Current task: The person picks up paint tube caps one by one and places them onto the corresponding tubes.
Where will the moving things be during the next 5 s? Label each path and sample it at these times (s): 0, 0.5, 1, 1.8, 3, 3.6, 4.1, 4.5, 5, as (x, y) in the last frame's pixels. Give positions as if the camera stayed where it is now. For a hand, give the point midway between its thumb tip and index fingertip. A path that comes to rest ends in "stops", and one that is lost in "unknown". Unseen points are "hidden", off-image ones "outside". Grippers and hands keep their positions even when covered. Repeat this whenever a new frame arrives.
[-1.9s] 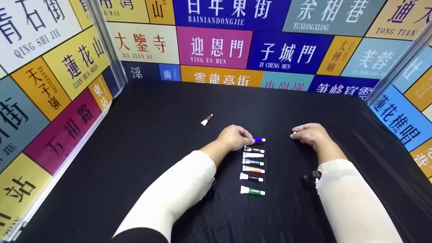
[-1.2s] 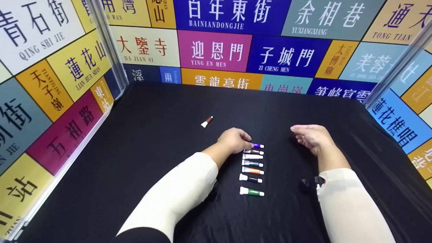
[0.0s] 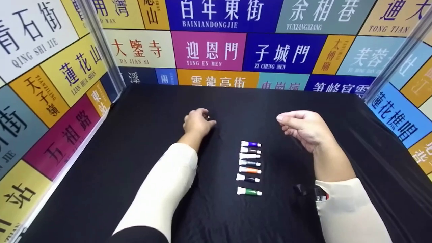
brown paint tube: (206, 118) (206, 120) (205, 119) (218, 110) (248, 108) (256, 115) (255, 118) (257, 122) (257, 123)
small white tube cap: hidden hidden hidden hidden hidden (274, 128) (280, 118) (278, 117) (273, 120)
left hand: (216, 114) (212, 119) (210, 119) (224, 110) (254, 109) (261, 115) (262, 118) (265, 121) (265, 122)
right hand: (282, 116) (273, 123) (267, 132) (265, 136) (272, 133) (275, 126) (281, 116) (280, 115) (275, 119)

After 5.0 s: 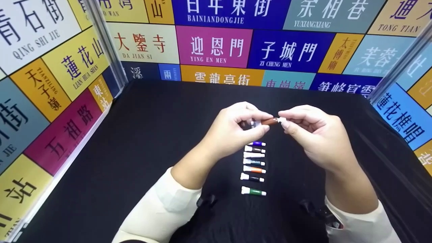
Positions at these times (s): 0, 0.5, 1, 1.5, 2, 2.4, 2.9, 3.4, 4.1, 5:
brown paint tube: (267, 122) (268, 124) (269, 123) (267, 120) (266, 121) (268, 122) (267, 120) (267, 121) (262, 116) (257, 129)
small white tube cap: (282, 119) (281, 122) (283, 121) (280, 118) (279, 118) (280, 119) (280, 117) (276, 116) (272, 114) (265, 129)
left hand: (274, 121) (274, 123) (275, 122) (274, 120) (273, 119) (275, 121) (274, 119) (274, 120) (267, 116) (262, 128)
right hand: (284, 118) (285, 121) (287, 113) (284, 117) (282, 116) (284, 119) (282, 115) (282, 116) (287, 112) (295, 109)

